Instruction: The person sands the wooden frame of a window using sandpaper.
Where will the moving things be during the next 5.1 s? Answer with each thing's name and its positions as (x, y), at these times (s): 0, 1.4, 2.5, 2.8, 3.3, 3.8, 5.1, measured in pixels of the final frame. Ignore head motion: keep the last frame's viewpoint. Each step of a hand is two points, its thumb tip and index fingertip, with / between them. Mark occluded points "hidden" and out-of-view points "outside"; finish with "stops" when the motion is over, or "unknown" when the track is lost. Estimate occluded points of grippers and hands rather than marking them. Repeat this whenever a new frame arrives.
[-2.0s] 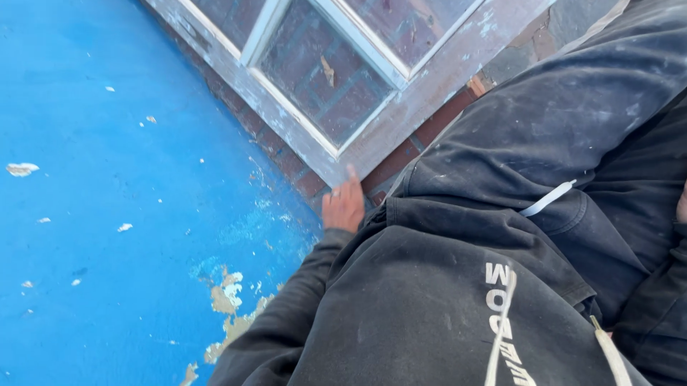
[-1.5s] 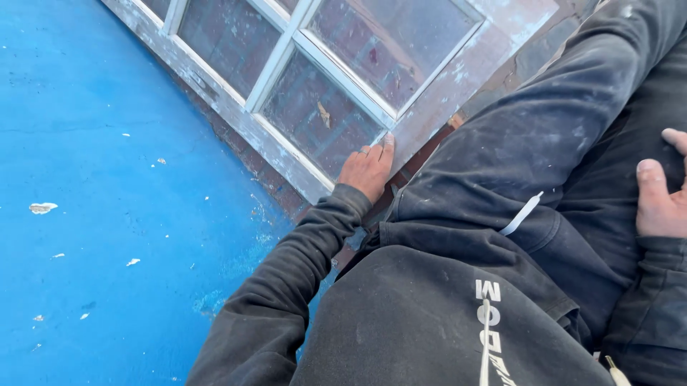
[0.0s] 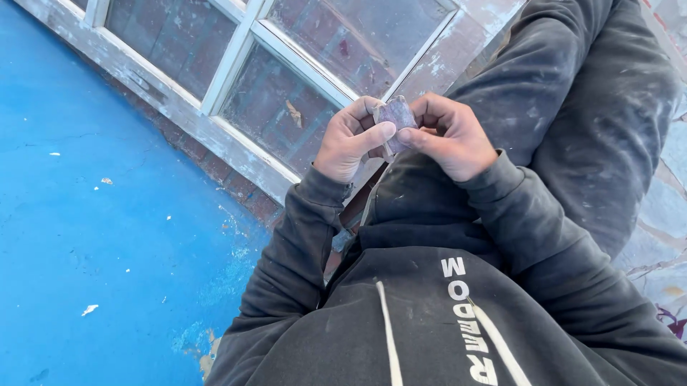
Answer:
folded sandpaper piece: (395, 121) (217, 81) (210, 80) (208, 79) (211, 90) hidden hidden
left hand: (386, 123)/(386, 114) (214, 82)/(212, 78) (203, 39)/(196, 38) (212, 80)/(207, 73) (217, 83)/(212, 73) (224, 55)/(221, 49) (211, 98)/(208, 92)
right hand: (404, 136)/(405, 121) (330, 110)/(322, 82) (331, 105)/(330, 85) (332, 107)/(330, 88) (358, 108)/(352, 79) (587, 150)/(598, 131) (613, 139)/(627, 145)

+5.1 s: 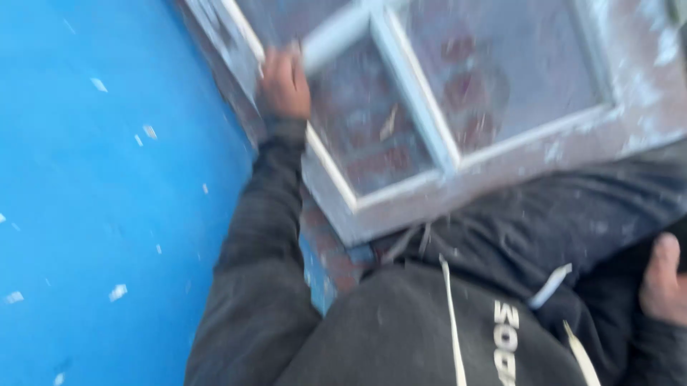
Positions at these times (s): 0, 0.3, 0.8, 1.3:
folded sandpaper piece: hidden hidden (306, 30) (460, 94)
left hand: (298, 58)/(297, 48) (325, 31)/(321, 22) (314, 28)/(313, 18) (438, 90)/(445, 83)
right hand: (658, 257)/(662, 263) (649, 258)/(648, 254) (657, 241)/(653, 237) (630, 247)/(674, 211)

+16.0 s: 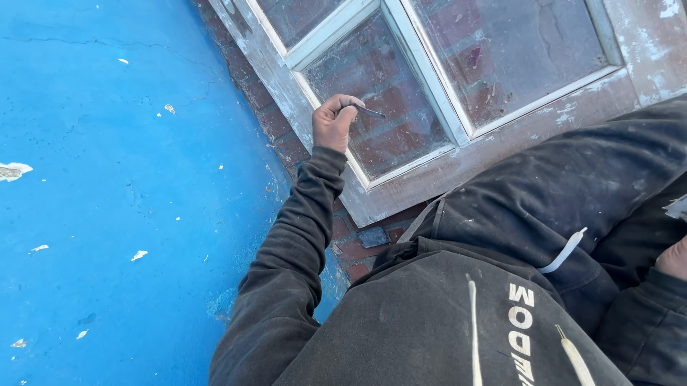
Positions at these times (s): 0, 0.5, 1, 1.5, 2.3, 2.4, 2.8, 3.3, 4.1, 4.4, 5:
wooden window frame with glass panes: (424, 59) (424, 59) (424, 59) (424, 59) (424, 59) (424, 59) (424, 59) (424, 59) (424, 59) (349, 4) (380, 18)
folded sandpaper piece: (363, 109) (361, 117) (422, 129) (532, 158) (435, 128) (433, 126) (436, 126) (440, 136) (337, 178) (313, 188) (297, 173)
worn sandpaper wad: hidden hidden outside (563, 184) (485, 140) (482, 135) (479, 129) (476, 136) (669, 89) hidden hidden
left hand: (350, 109)/(357, 107) (358, 124)/(356, 120) (412, 132)/(414, 131) (513, 165)/(520, 160) (433, 136)/(435, 111) (430, 131)/(440, 109) (435, 130)/(441, 115) (445, 139)/(446, 134) (302, 174)/(297, 175) (318, 179)/(320, 186) (312, 164)/(309, 168)

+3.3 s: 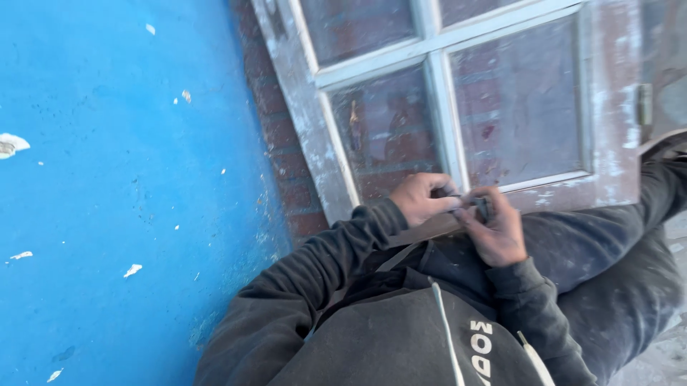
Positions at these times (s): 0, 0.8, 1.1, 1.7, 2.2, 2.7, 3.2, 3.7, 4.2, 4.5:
wooden window frame with glass panes: (440, 75) (440, 75) (396, 37) (429, 73) stops
folded sandpaper piece: (451, 197) (329, 199) (298, 199) (302, 189) (302, 41) (309, 53) (311, 35) (318, 47) (325, 58) (329, 59)
worn sandpaper wad: (483, 208) (637, 221) hidden hidden hidden hidden hidden hidden hidden hidden
left hand: (456, 202)/(455, 196) (298, 186)/(290, 184) (307, 192)/(305, 199) (321, 184)/(314, 186) (314, 38)/(312, 35) (312, 50)/(310, 42) (305, 45)/(309, 42) (303, 50)/(307, 50) (327, 60)/(327, 54) (327, 63)/(327, 57)
right hand: (457, 213)/(467, 199) (631, 213)/(658, 203) (615, 184)/(611, 171) (601, 188)/(619, 172) (408, 140)/(413, 106) (407, 132)/(412, 100) stops

